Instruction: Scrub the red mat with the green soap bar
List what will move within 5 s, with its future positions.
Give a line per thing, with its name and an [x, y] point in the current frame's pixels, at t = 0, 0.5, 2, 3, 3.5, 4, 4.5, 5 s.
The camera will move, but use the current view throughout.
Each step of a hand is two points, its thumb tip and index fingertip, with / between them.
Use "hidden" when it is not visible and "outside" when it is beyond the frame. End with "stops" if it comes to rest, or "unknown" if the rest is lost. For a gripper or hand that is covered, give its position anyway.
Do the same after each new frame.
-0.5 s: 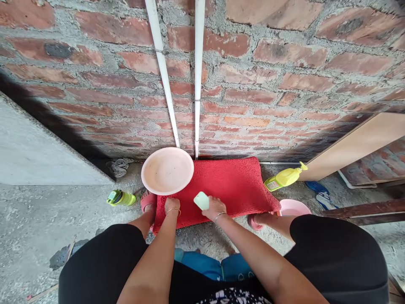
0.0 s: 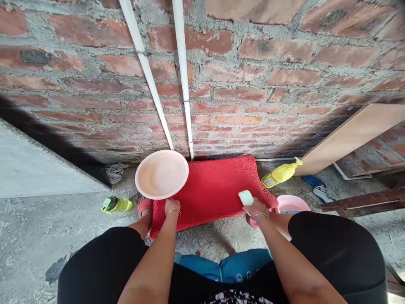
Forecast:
pale green soap bar: [246, 198] hidden [231, 183] [225, 180] [224, 174] [223, 176] [219, 173] [236, 178]

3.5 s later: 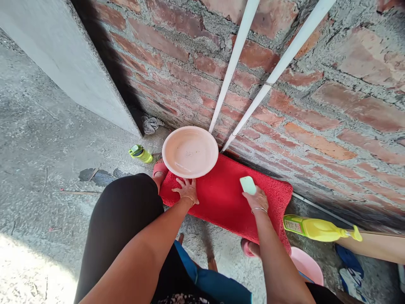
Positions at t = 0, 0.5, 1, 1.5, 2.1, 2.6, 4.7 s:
pale green soap bar: [248, 186] [246, 188] [244, 182] [260, 198] [269, 189] [245, 183] hidden
right hand: [244, 193]/[253, 189] [240, 193]/[249, 191] [239, 189]/[248, 185] [252, 201]/[259, 202] [261, 193]/[271, 193] [233, 185]/[243, 181] unknown

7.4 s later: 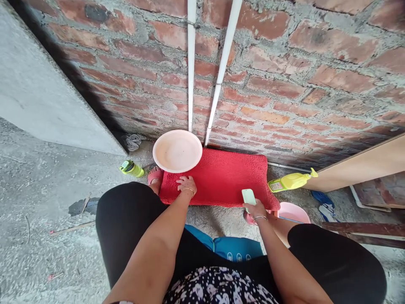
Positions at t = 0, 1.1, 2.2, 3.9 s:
pale green soap bar: [249, 198] [248, 199] [245, 195] [230, 183]
left hand: [193, 186]/[189, 177] [194, 184]/[189, 177] [194, 184]/[190, 177] [206, 198]/[206, 191]
right hand: [241, 202]/[247, 198] [243, 205]/[252, 201] [238, 202]/[245, 196] [232, 193]/[235, 184]

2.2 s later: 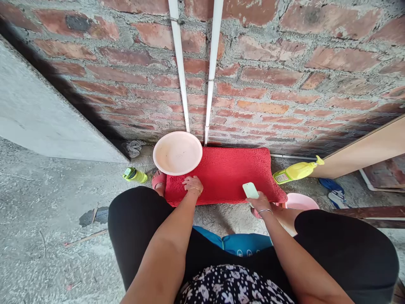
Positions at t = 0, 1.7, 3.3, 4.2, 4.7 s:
pale green soap bar: [251, 191] [234, 180] [221, 175] [219, 178] [241, 174]
left hand: [198, 184]/[193, 178] [211, 198]/[211, 190] unknown
right hand: [244, 198]/[251, 192] [236, 190]/[240, 180] [224, 186]/[227, 175] [222, 188]/[223, 175] [240, 183]/[245, 176]

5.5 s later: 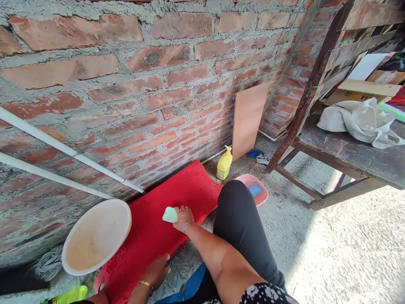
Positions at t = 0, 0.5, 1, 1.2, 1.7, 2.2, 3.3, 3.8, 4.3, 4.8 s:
pale green soap bar: [171, 215] [183, 202] [162, 221] [172, 203] [165, 212] [188, 205] [175, 204] [183, 200] [161, 218] [184, 203]
left hand: [166, 269]/[170, 260] [166, 269]/[171, 259] [157, 268]/[159, 257] [147, 250]/[139, 244] [159, 247]/[137, 240] stops
right hand: [176, 225]/[176, 211] [185, 210]/[188, 199] [170, 227]/[166, 216] [173, 212]/[178, 199] [169, 219]/[169, 206] [187, 212]/[193, 200] [176, 213]/[181, 200] [184, 208]/[189, 196] [166, 224]/[164, 211] [185, 213]/[190, 200]

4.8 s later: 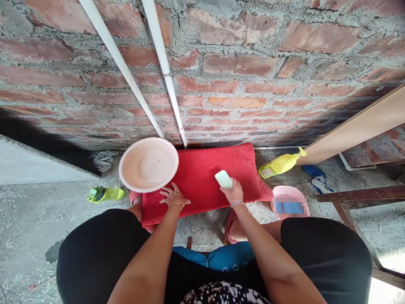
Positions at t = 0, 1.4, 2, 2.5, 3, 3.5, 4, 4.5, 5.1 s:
pale green soap bar: [224, 179] [227, 181] [232, 179] [207, 183] [216, 195] [193, 179] [194, 168] [187, 163] [193, 158]
left hand: [189, 202]/[172, 183] [189, 200]/[171, 183] [189, 200]/[171, 183] [189, 202]/[172, 183] [213, 209]/[213, 182] [197, 186]/[187, 182] [203, 170]/[191, 167] [195, 162]/[184, 161] [202, 160]/[192, 157]
right hand: [222, 188]/[230, 179] [227, 191]/[234, 180] [229, 187]/[237, 178] [210, 192]/[212, 179] [222, 203]/[216, 188] [224, 192]/[216, 180] [224, 215]/[218, 215] [234, 215]/[226, 212] [233, 215]/[226, 213]

